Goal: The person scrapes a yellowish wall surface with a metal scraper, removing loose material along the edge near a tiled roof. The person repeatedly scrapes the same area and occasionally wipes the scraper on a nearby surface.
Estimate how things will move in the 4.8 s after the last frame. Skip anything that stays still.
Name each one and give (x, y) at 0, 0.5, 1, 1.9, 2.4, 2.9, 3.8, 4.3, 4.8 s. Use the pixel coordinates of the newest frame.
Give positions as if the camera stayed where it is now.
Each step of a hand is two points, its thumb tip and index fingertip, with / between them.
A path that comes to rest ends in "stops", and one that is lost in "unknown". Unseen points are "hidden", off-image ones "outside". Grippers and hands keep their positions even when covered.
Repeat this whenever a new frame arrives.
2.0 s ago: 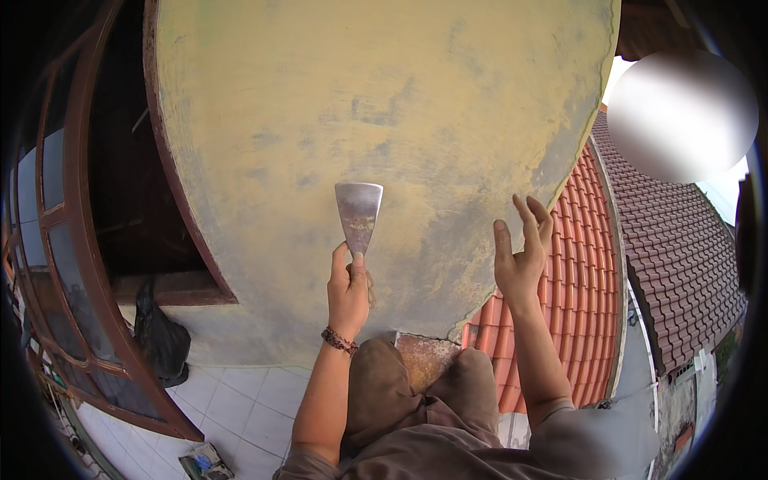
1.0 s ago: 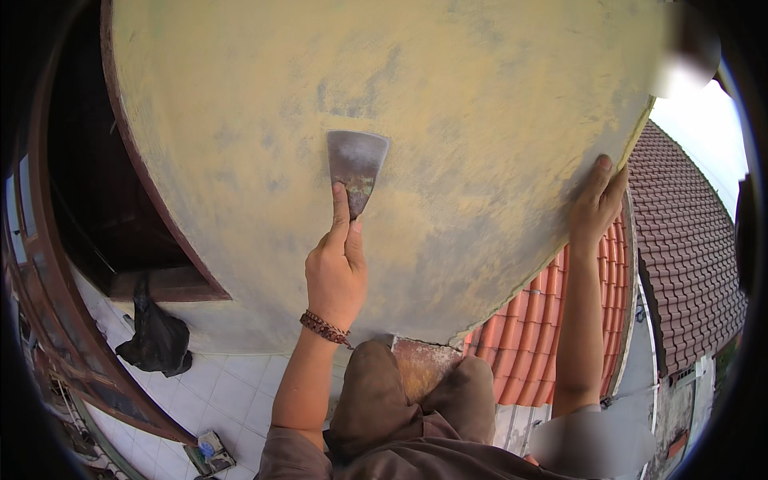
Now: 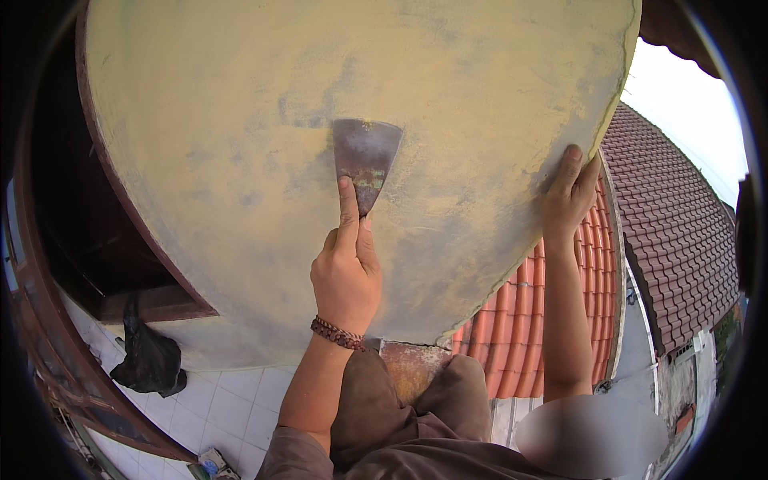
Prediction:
metal paint scraper: (364, 190) (385, 159) (453, 180) (458, 154) (355, 133) (325, 206) (264, 156) (253, 163) (235, 178)
left hand: (365, 223)/(341, 178) (387, 192)/(366, 145) (450, 216)/(437, 165) (453, 197)/(437, 141) (362, 172)/(333, 131) (331, 236)/(306, 198) (266, 189)/(246, 156) (257, 193)/(237, 160) (239, 204)/(221, 174)
right hand: (574, 147)/(578, 140) (569, 150)/(572, 143) (569, 148)/(570, 145) (569, 145)/(563, 134) (574, 145)/(562, 135) (580, 145)/(568, 138) (590, 150)/(576, 142) stops

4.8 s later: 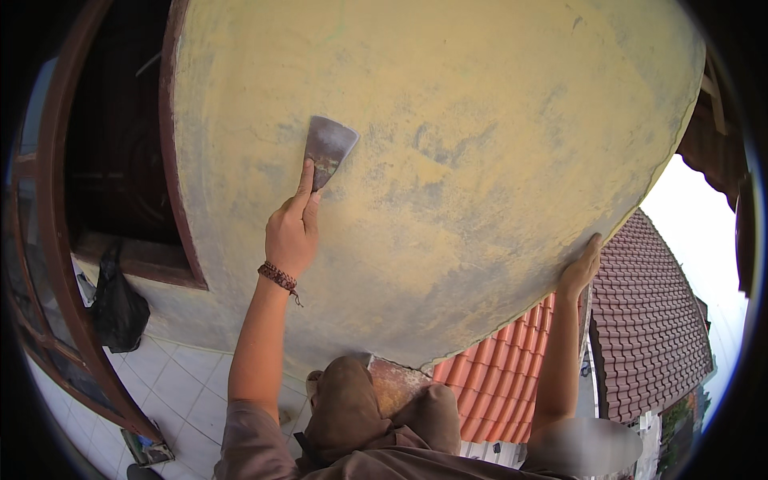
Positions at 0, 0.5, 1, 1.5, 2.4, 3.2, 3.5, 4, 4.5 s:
metal paint scraper: (322, 169) (324, 139) (321, 153) (319, 186) (408, 147) (324, 182) (325, 181) (332, 149) (328, 149)
left hand: (315, 195)/(309, 160) (314, 167)/(311, 129) (314, 182)/(308, 143) (313, 214)/(307, 179) (400, 180)/(396, 131) (323, 208)/(310, 175) (326, 206)/(313, 178) (335, 181)/(320, 159) (330, 178)/(316, 158)

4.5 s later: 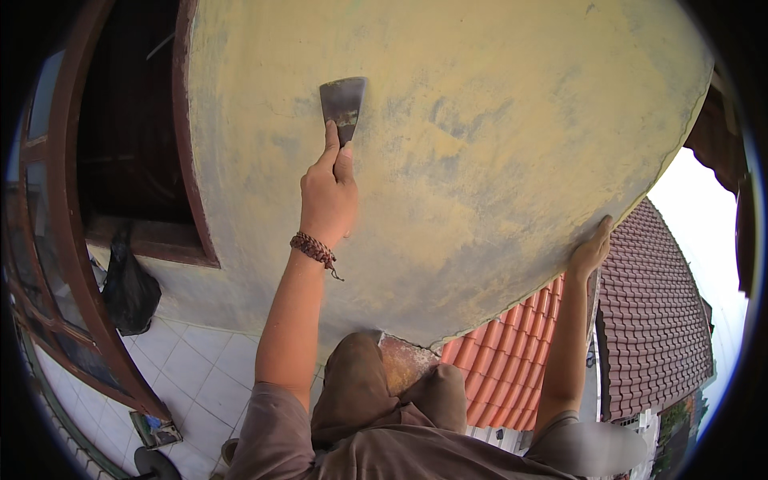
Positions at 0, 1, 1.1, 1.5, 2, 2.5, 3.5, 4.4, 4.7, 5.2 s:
metal paint scraper: (344, 124) (340, 104) (339, 84) (332, 48) (346, 59) (354, 53) (262, 18) outside (247, 39) outside
left hand: (347, 151)/(332, 132) (340, 129)/(325, 101) (337, 107)/(322, 84) (329, 74)/(318, 54) (340, 88)/(330, 61) (345, 82)/(337, 54) (253, 33)/(254, 13) (257, 14)/(253, 1) (240, 54)/(238, 31) outside

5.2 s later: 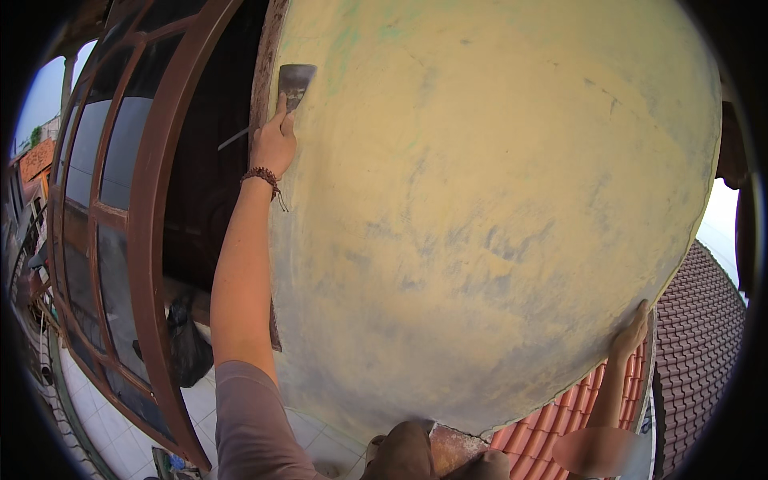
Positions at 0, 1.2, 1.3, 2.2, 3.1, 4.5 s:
metal paint scraper: (290, 98) (292, 102) (300, 149) (373, 87) (461, 165) (529, 66)
left hand: (289, 108)/(282, 87) (291, 125)/(285, 101) (299, 171)/(291, 143) (365, 94)/(357, 72) (462, 179)/(445, 144) (527, 89)/(506, 65)
right hand: (645, 304)/(640, 297) (644, 305)/(637, 297) (643, 304)/(634, 296) (641, 303)/(632, 296) (637, 300)/(626, 296) (630, 298)/(623, 292)

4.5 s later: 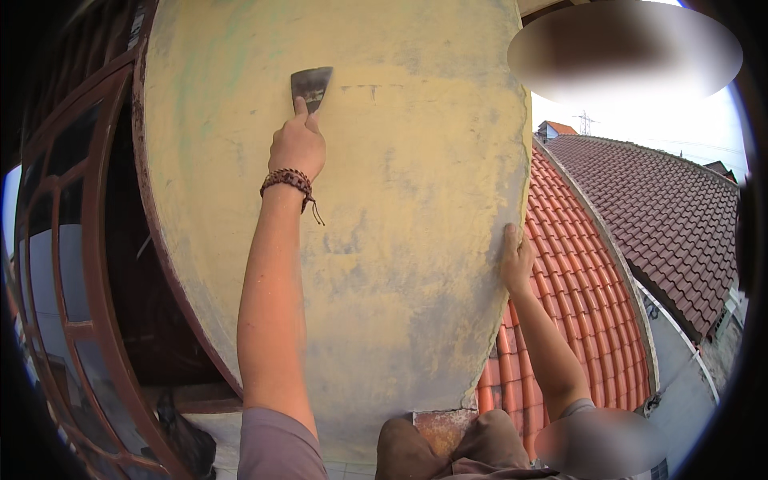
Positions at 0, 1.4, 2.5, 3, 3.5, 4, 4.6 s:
metal paint scraper: (310, 101) (283, 112) (271, 72) (291, 88) (292, 90) (284, 125) (359, 424)
left hand: (309, 121)/(297, 108) (284, 123)/(273, 112) (272, 87)/(263, 81) (292, 104)/(279, 94) (298, 103)/(287, 97) (292, 140)/(281, 127) (365, 428)/(372, 435)
right hand: (510, 227)/(507, 224) (515, 228)/(510, 231) (513, 230)/(507, 234) (518, 232)/(513, 236) (502, 229)/(504, 225) (503, 226)/(506, 224) (406, 433)/(405, 424)

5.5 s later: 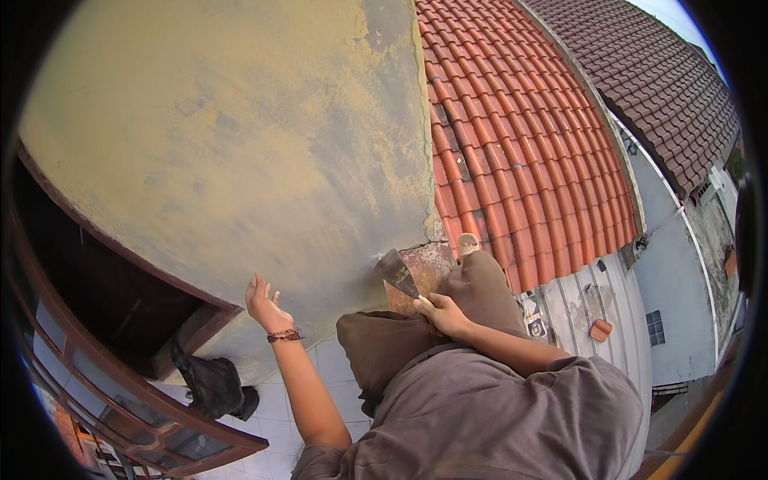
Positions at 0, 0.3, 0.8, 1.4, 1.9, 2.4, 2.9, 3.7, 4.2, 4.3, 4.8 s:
metal paint scraper: (407, 286) (419, 287) (448, 215) (444, 198) (440, 183) (444, 210) (459, 236) (442, 243) (408, 292) (409, 290) (396, 270)
left hand: (254, 273)/(254, 275) (261, 85)/(217, 73) (308, 86)/(268, 53) (308, 96)/(266, 65) (309, 94)/(267, 65) unknown
right hand: (416, 301)/(420, 314) (427, 302)/(430, 315) (456, 231)/(443, 244) (451, 210)/(439, 223) (447, 197)/(435, 209) (449, 223)/(441, 237) (466, 253)/(464, 265) (450, 252)/(456, 249) (412, 308)/(418, 303) (414, 305)/(420, 303) (384, 279)/(395, 275)

